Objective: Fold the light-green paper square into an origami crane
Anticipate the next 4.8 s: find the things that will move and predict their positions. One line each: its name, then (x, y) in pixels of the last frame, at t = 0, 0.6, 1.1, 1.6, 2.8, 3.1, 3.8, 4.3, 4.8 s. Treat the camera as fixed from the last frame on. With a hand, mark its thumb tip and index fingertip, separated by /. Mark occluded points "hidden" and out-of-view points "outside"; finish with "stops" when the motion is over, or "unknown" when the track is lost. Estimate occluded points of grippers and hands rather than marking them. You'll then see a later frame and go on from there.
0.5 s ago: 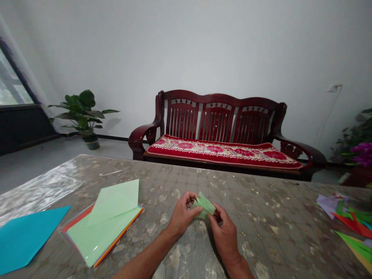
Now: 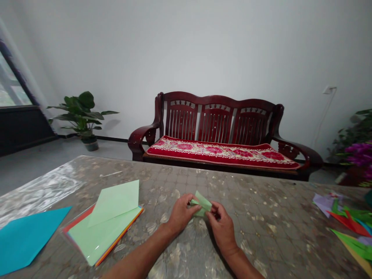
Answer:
light-green folded origami paper: (202, 204) (197, 210) (195, 216) (196, 219) (197, 218) (197, 217) (197, 218) (194, 221) (194, 221)
left hand: (198, 207)/(197, 208) (202, 205)/(198, 209) (198, 199)/(194, 209) (199, 210)/(198, 210) (201, 203)/(198, 210) (200, 203)/(198, 209) (200, 200)/(198, 208) (200, 201)/(197, 209) (201, 204)/(197, 209)
right hand: (208, 212)/(209, 205) (206, 208)/(205, 210) (204, 213)/(203, 212) (204, 216)/(199, 211) (207, 216)/(204, 219) (207, 217)/(205, 222) (207, 217)/(205, 223) (205, 221)/(202, 226) (206, 224)/(202, 227)

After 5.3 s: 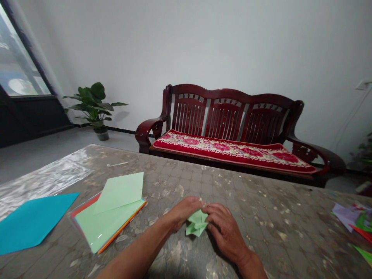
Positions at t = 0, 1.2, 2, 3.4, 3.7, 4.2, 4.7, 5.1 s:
light-green folded origami paper: (198, 222) (206, 204) (204, 208) (203, 212) (205, 211) (204, 213) (209, 201) (206, 198)
left hand: (209, 205)/(205, 212) (212, 222)/(212, 212) (198, 191)/(200, 196) (205, 195)/(205, 202) (208, 203)/(207, 203) (206, 198)/(203, 202) (202, 198)/(200, 198) (209, 202)/(207, 204)
right hand: (210, 224)/(206, 226) (215, 215)/(210, 216) (216, 215)/(212, 218) (212, 209)/(211, 211) (213, 208)/(212, 214) (212, 209)/(212, 217) (217, 206)/(216, 212) (211, 212)/(208, 208)

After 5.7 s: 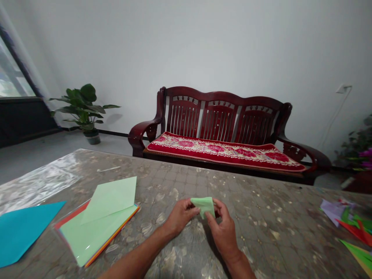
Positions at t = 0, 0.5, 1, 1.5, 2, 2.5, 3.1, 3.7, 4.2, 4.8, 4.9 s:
light-green folded origami paper: (203, 205) (204, 207) (205, 207) (204, 207) (203, 207) (200, 209) (198, 217) (199, 216) (201, 212) (204, 207) (205, 207)
left hand: (204, 211)/(204, 210) (196, 206)/(196, 201) (194, 205)/(195, 205) (199, 205)/(197, 210) (202, 203)/(199, 213) (201, 203)/(197, 212) (201, 210)/(199, 202) (204, 211)/(200, 196) (199, 210)/(203, 196) (204, 204)/(204, 206) (204, 203)/(205, 211)
right hand: (208, 212)/(211, 200) (209, 212)/(213, 201) (210, 214)/(212, 204) (208, 215)/(208, 212) (207, 214)/(205, 214) (207, 215)/(204, 212) (210, 221)/(200, 212) (209, 220)/(202, 214) (209, 219)/(204, 216) (214, 215)/(211, 214) (214, 215)/(211, 215)

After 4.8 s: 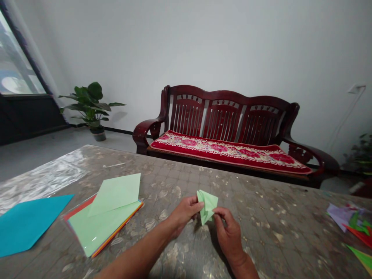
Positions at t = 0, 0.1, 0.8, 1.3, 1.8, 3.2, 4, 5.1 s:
light-green folded origami paper: (207, 205) (207, 206) (205, 208) (203, 212) (203, 211) (205, 204) (208, 205) (207, 210)
left hand: (207, 203)/(207, 205) (207, 202)/(208, 209) (207, 199)/(204, 210) (207, 200)/(203, 209) (209, 201)/(205, 212) (197, 196)/(200, 193) (205, 208)/(205, 212) (203, 199)/(198, 207)
right hand: (217, 214)/(213, 213) (216, 214)/(213, 214) (217, 215)/(211, 214) (214, 221)/(206, 219) (213, 222)/(205, 220) (207, 215)/(203, 214) (209, 214)/(205, 216) (212, 214)/(208, 214)

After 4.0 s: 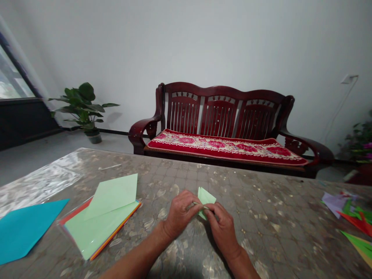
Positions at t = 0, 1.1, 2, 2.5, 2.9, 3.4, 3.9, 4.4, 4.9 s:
left hand: (202, 204)/(202, 209) (200, 196)/(195, 203) (200, 197)/(194, 200) (199, 193)/(195, 186) (199, 198)/(193, 193) (198, 198)/(193, 193) (199, 200)/(197, 198) (199, 203)/(200, 203) (200, 207)/(204, 200)
right hand: (206, 210)/(203, 212) (210, 210)/(206, 210) (208, 206)/(208, 211) (209, 205)/(208, 208) (211, 208)/(210, 203) stops

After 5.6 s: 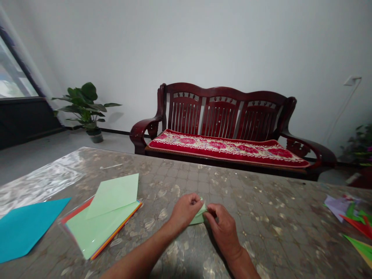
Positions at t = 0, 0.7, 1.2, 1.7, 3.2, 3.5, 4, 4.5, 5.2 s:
light-green folded origami paper: (199, 213) (198, 214) (200, 208) (199, 209) (208, 199) (204, 200) (204, 202) (205, 202) (202, 208)
left hand: (201, 202)/(199, 208) (201, 206)/(201, 198) (203, 206)/(204, 209) (203, 200)/(201, 208) (206, 210)/(204, 191) (203, 206)/(203, 201) (203, 207)/(202, 198) (192, 195)/(194, 189) (199, 198)/(197, 205)
right hand: (207, 213)/(206, 211) (207, 215)/(202, 214) (211, 211)/(209, 211) (209, 213)/(207, 215) (217, 207)/(214, 207) (213, 210)/(210, 208) (212, 209)/(209, 208) (212, 211)/(211, 210) (211, 211)/(211, 201)

